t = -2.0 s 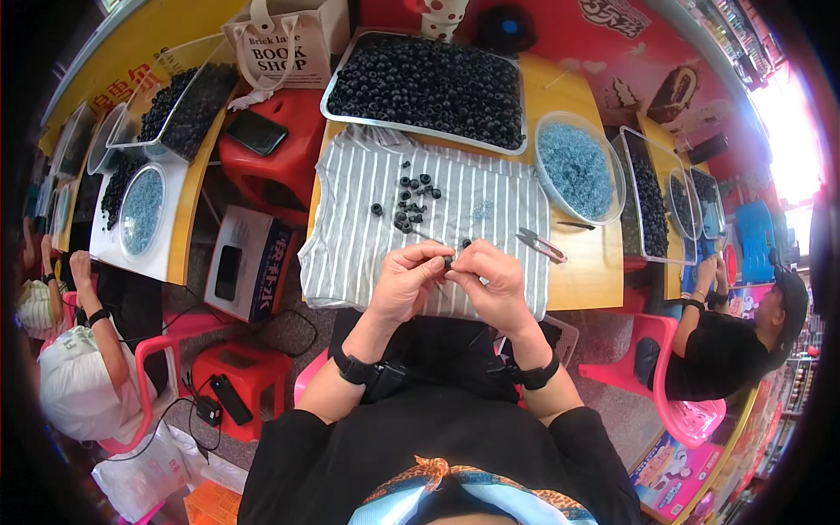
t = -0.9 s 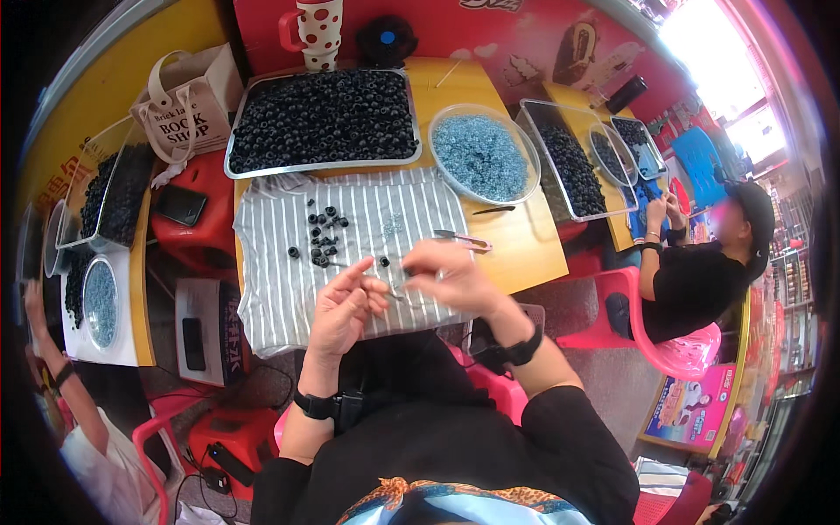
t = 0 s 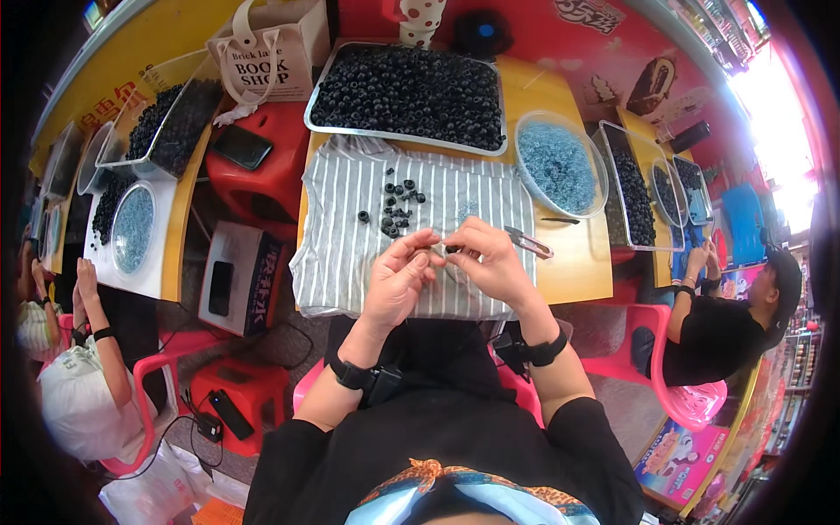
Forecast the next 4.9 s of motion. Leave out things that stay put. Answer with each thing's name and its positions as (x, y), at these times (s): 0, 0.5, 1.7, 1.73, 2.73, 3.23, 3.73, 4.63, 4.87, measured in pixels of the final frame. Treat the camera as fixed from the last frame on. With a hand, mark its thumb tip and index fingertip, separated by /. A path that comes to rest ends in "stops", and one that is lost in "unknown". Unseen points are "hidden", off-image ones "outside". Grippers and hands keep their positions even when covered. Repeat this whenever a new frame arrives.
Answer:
small black plastic ring: (451, 248) (429, 259) hidden hidden (426, 259) (432, 265) (431, 265) (434, 275) (443, 285)
left hand: (421, 253)/(430, 238) (420, 261)/(430, 247) (424, 260)/(434, 250) (423, 259)/(433, 248) (414, 259)/(425, 250) (420, 265)/(427, 253) (421, 263)/(429, 253) (427, 270)/(432, 240) (430, 283)/(439, 242)
right hand: (453, 258)/(449, 244) (458, 262)/(456, 251) (441, 272)/(432, 265) (438, 272)/(427, 265) (465, 267)/(459, 264) (445, 274)/(444, 268) (440, 276)/(440, 271) (440, 281)/(436, 265) (443, 294)/(432, 278)

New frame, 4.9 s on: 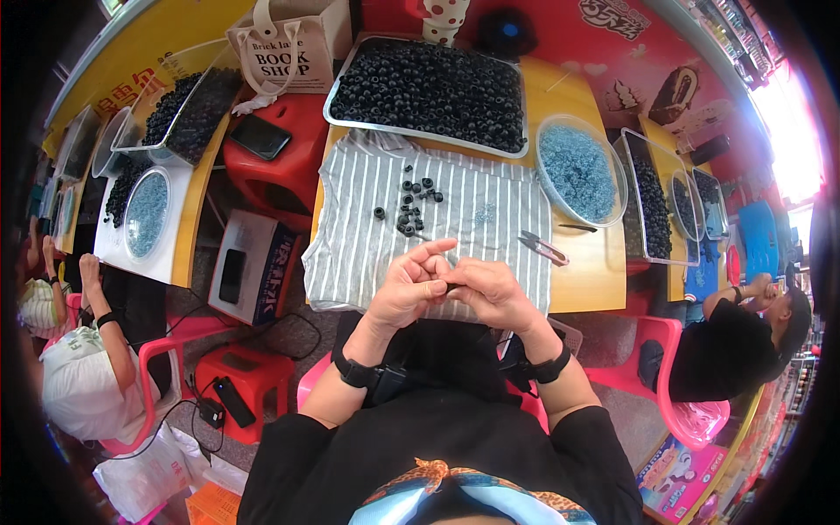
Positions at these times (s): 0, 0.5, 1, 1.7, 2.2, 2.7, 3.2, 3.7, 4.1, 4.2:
small black plastic ring: hidden hidden hidden (400, 237) (407, 263) (423, 268) stops
left hand: (439, 284)/(449, 242) (441, 271)/(449, 259) (389, 230)/(398, 217) (397, 246)/(399, 237) (409, 268)/(409, 258) (419, 275)/(423, 263) (422, 276)/(424, 264) stops
right hand: (451, 296)/(440, 279) (637, 219)/(644, 210) (489, 259)/(492, 247) (419, 238)/(416, 230) (434, 252)/(435, 250) (433, 272)/(427, 266) (436, 271)/(431, 269) (434, 273)/(435, 268) (434, 272)/(437, 258) (435, 272)/(437, 257)

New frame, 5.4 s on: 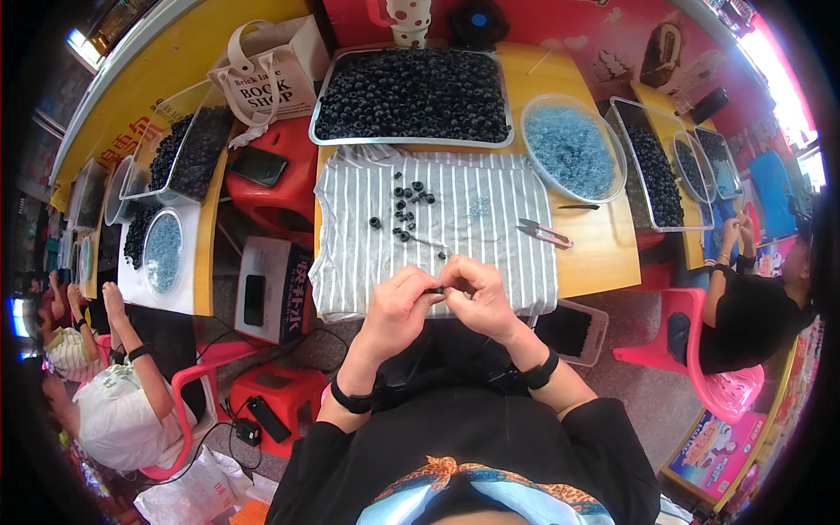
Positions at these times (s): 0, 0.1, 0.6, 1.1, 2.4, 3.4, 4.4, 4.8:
small black plastic ring: (437, 290) (427, 284) (433, 261) (436, 262) (441, 265) (447, 274) hidden hidden
left hand: (433, 292)/(436, 282) (425, 288)/(426, 278) (426, 265)/(433, 255) (428, 265)/(436, 255) (432, 268)/(440, 256) (439, 277)/(445, 255) (409, 242)/(403, 231) (410, 242)/(405, 229)
right hand: (449, 287)/(451, 288) (466, 285)/(467, 284) (490, 217)/(480, 212) (479, 236)/(477, 235) (457, 266)/(455, 259) (452, 281)/(454, 271) (665, 187)/(673, 175) (492, 256)/(490, 248)

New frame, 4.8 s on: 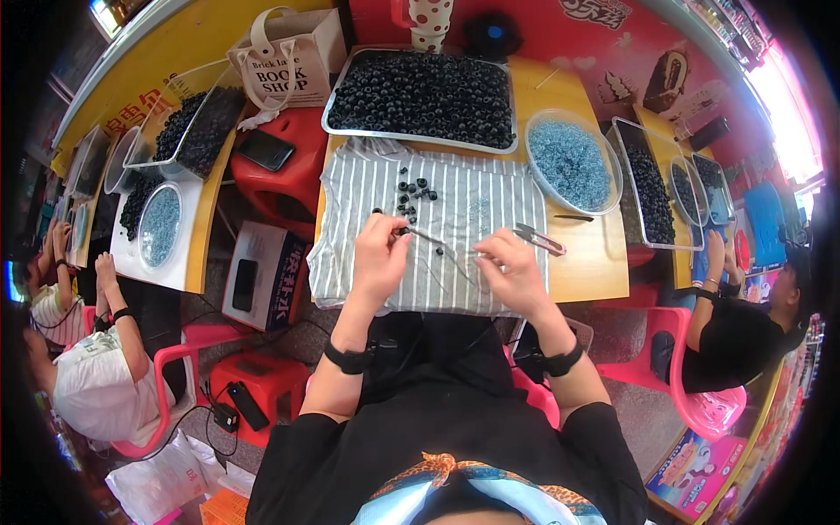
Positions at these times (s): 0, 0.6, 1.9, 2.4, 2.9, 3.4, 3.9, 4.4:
small black plastic ring: (403, 231) (422, 248) (444, 261) (416, 254) (430, 258) (447, 267) (448, 284) (447, 291)
left hand: (407, 237)/(404, 223) (412, 252)/(424, 238) (436, 266)/(445, 252) (410, 261)/(421, 245) (420, 260)/(431, 249) (438, 270)/(448, 259) (443, 284)/(453, 245) (441, 293)/(455, 252)
right hand: (487, 256)/(486, 248) (488, 237)/(487, 230) (456, 265)/(455, 263) (456, 256)/(453, 245) (445, 265)/(446, 263) (450, 275)/(456, 273) (450, 296)/(440, 272) (448, 303)/(445, 289)

